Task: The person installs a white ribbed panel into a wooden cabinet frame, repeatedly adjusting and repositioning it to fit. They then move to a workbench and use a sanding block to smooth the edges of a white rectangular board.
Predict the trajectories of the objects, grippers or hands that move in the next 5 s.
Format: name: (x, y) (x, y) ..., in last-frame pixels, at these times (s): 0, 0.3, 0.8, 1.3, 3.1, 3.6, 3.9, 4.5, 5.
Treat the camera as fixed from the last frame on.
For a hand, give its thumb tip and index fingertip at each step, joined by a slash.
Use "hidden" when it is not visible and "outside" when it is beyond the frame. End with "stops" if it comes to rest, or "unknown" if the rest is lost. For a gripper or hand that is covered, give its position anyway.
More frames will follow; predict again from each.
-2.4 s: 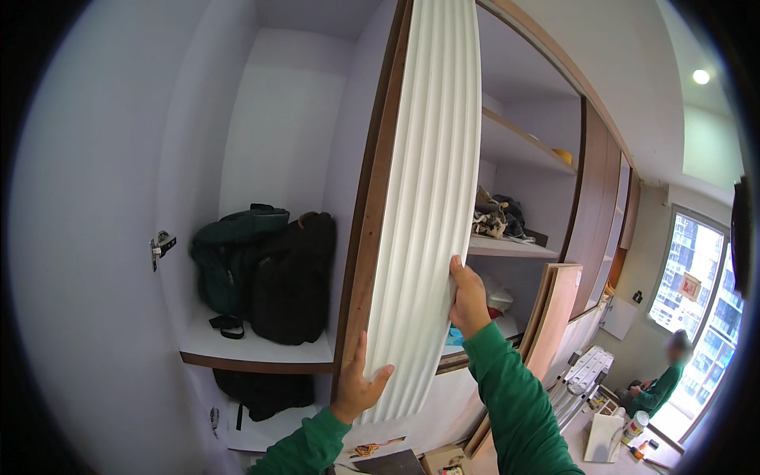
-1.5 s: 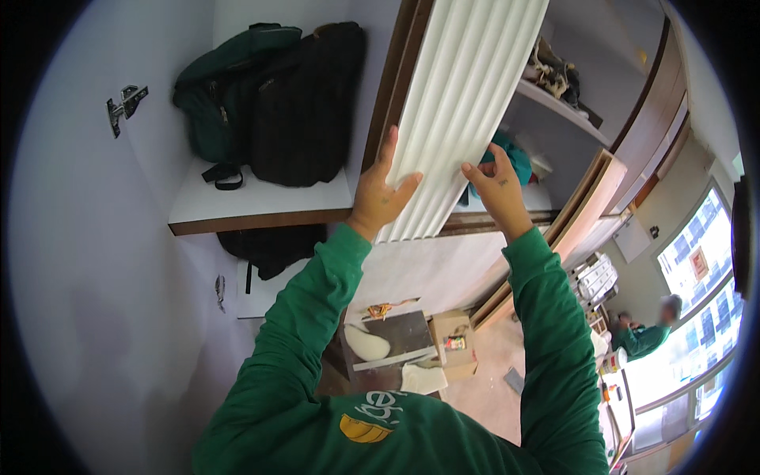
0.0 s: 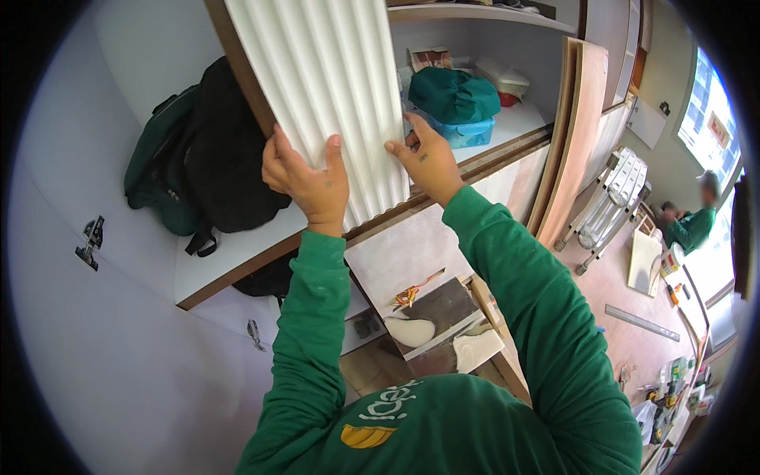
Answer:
white ribbed panel: (318, 53) (290, 54) (275, 25) (281, 30) outside stops
left hand: (337, 141)/(277, 126) (319, 140)/(261, 134) (303, 142)/(251, 140) (310, 135)/(260, 131) unknown
right hand: (393, 144)/(405, 122) (409, 175)/(410, 176) (389, 187)/(393, 174) (390, 190)/(395, 175) (382, 194)/(388, 181) stops

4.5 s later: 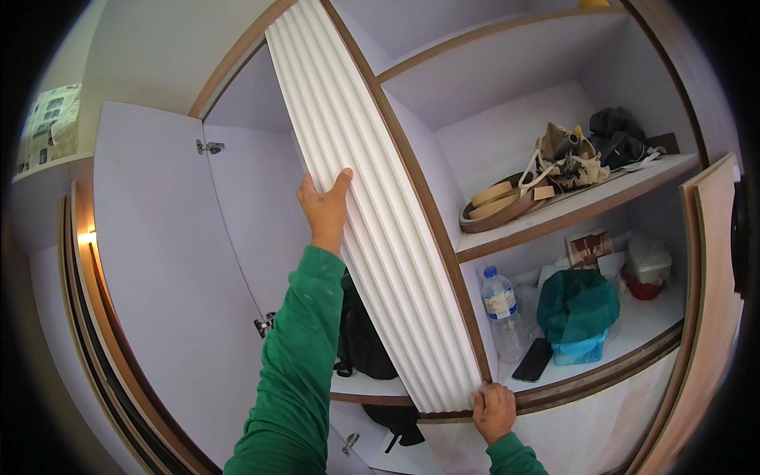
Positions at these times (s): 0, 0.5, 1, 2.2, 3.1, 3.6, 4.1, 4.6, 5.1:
white ribbed panel: (372, 205) (373, 207) (382, 235) hidden (408, 283) (394, 269) (395, 269) (406, 281) (405, 286)
left hand: (346, 171)/(312, 173) (344, 168)/(311, 170) (335, 159)/(323, 161) unknown
right hand: (476, 394)/(484, 385) (476, 394)/(485, 386) (473, 396)/(481, 389) (506, 401)/(504, 394) (481, 404)/(484, 401) (480, 404)/(487, 397) (469, 373)/(479, 364) stops

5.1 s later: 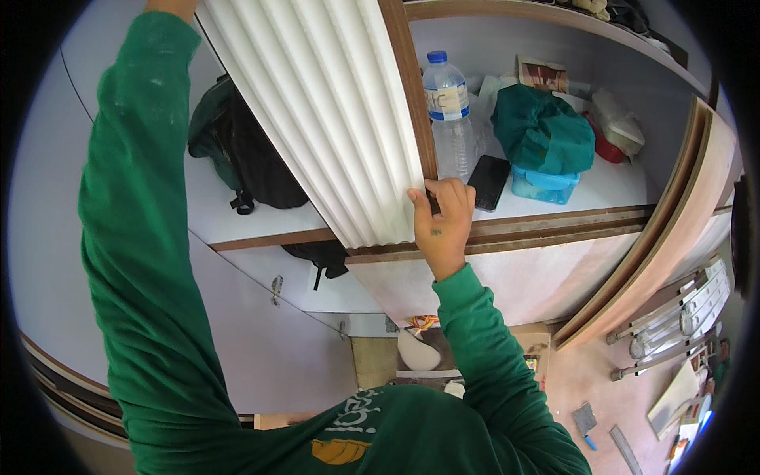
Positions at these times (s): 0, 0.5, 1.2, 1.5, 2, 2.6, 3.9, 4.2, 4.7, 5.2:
white ribbed panel: (311, 65) (275, 12) (281, 33) (273, 12) outside outside outside stops
left hand: outside (344, 21)/(375, 3) (342, 15)/outside (352, 22)/outside (357, 25)/(374, 3) (366, 22)/(376, 2) (361, 21)/outside (354, 25)/(376, 0) stops
right hand: (415, 193)/(425, 187) (410, 198)/(422, 191) (412, 200)/(425, 187) (414, 204)/(427, 189) (420, 36)/(431, 16) unknown

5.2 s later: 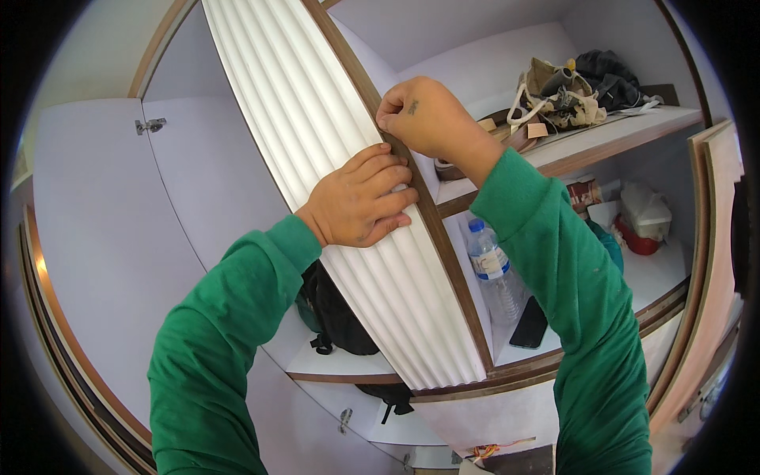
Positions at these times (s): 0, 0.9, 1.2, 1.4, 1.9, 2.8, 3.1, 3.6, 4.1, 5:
white ribbed panel: (335, 166) (334, 168) (332, 170) (333, 172) (334, 170) (365, 205) (357, 200) (358, 201) (366, 224) (372, 239)
left hand: (403, 218)/(410, 197) (404, 219)/(411, 198) (402, 218)/(410, 199) (403, 218)/(411, 197) (403, 218)/(411, 193) (397, 214)/(408, 189) (395, 215)/(405, 190) (397, 215)/(406, 189) (389, 204)/(402, 180) (385, 198)/(404, 176)
right hand: (384, 120)/(388, 122) (394, 108)/(395, 110) (398, 116)/(394, 113) (389, 120)/(384, 119) (414, 144)/(417, 140) (451, 288)/(459, 268) (437, 295)/(451, 277) (438, 293)/(451, 279) (496, 336)/(498, 334) (506, 376)/(507, 369)

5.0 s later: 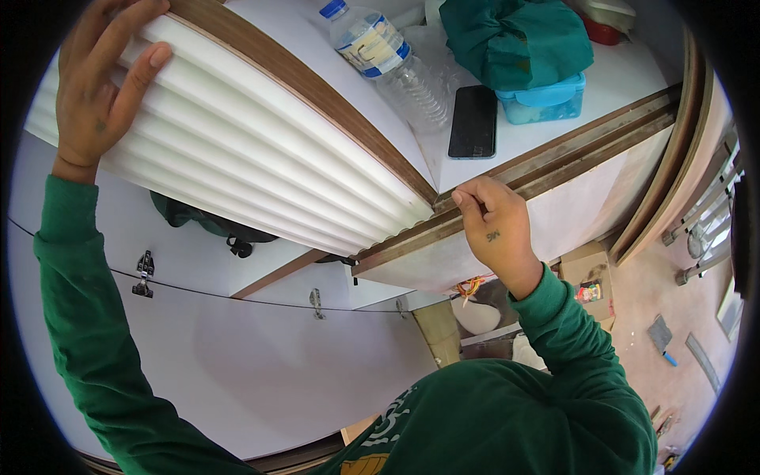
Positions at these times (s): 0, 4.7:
white ribbed panel: (160, 107) (186, 33)
left hand: (152, 44)/outside outside

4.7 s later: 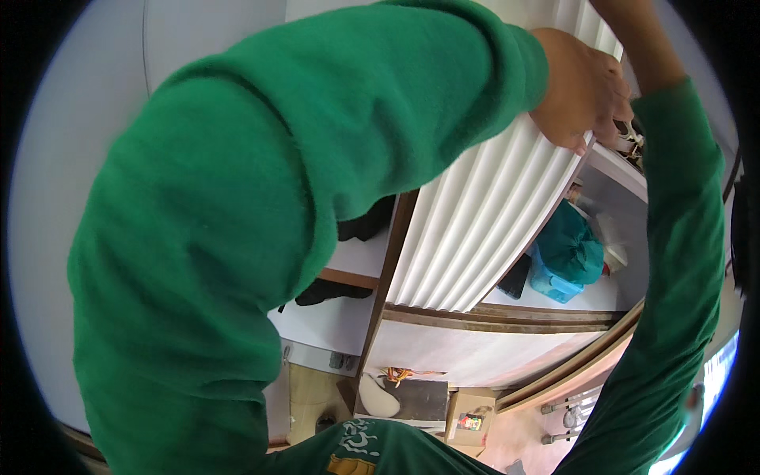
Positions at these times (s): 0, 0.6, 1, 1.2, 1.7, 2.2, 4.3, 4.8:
white ribbed panel: (534, 101) (529, 99) (521, 72) (517, 58) (524, 33) (523, 24) hidden (505, 108)
left hand: (587, 144)/(612, 142) (595, 188)/(621, 177) (468, 233)/(467, 193) (455, 179)/(447, 140) (460, 174)/(460, 143) (458, 173)/(458, 141) (455, 423)/(453, 398) (517, 236)/(543, 196)

